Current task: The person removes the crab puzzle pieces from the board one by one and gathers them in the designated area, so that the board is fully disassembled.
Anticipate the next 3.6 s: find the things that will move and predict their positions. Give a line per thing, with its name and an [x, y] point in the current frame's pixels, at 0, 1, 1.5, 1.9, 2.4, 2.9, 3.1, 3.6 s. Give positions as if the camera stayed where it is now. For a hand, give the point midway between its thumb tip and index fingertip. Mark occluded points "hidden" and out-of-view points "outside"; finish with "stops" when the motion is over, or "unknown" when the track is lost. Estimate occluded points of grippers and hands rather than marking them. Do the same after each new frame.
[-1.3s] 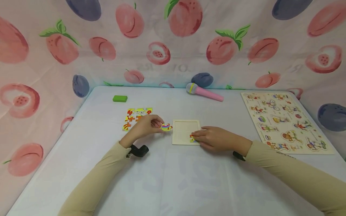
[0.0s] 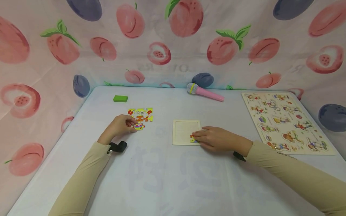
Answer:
yellow corner puzzle piece with red crab legs: [193, 139] [193, 139] [195, 138] [197, 138] [198, 138] [185, 133] [169, 125] [148, 124]
left hand: [137, 128] [190, 138] [192, 139] [193, 139] [196, 139] [184, 133] [169, 128] [148, 126]

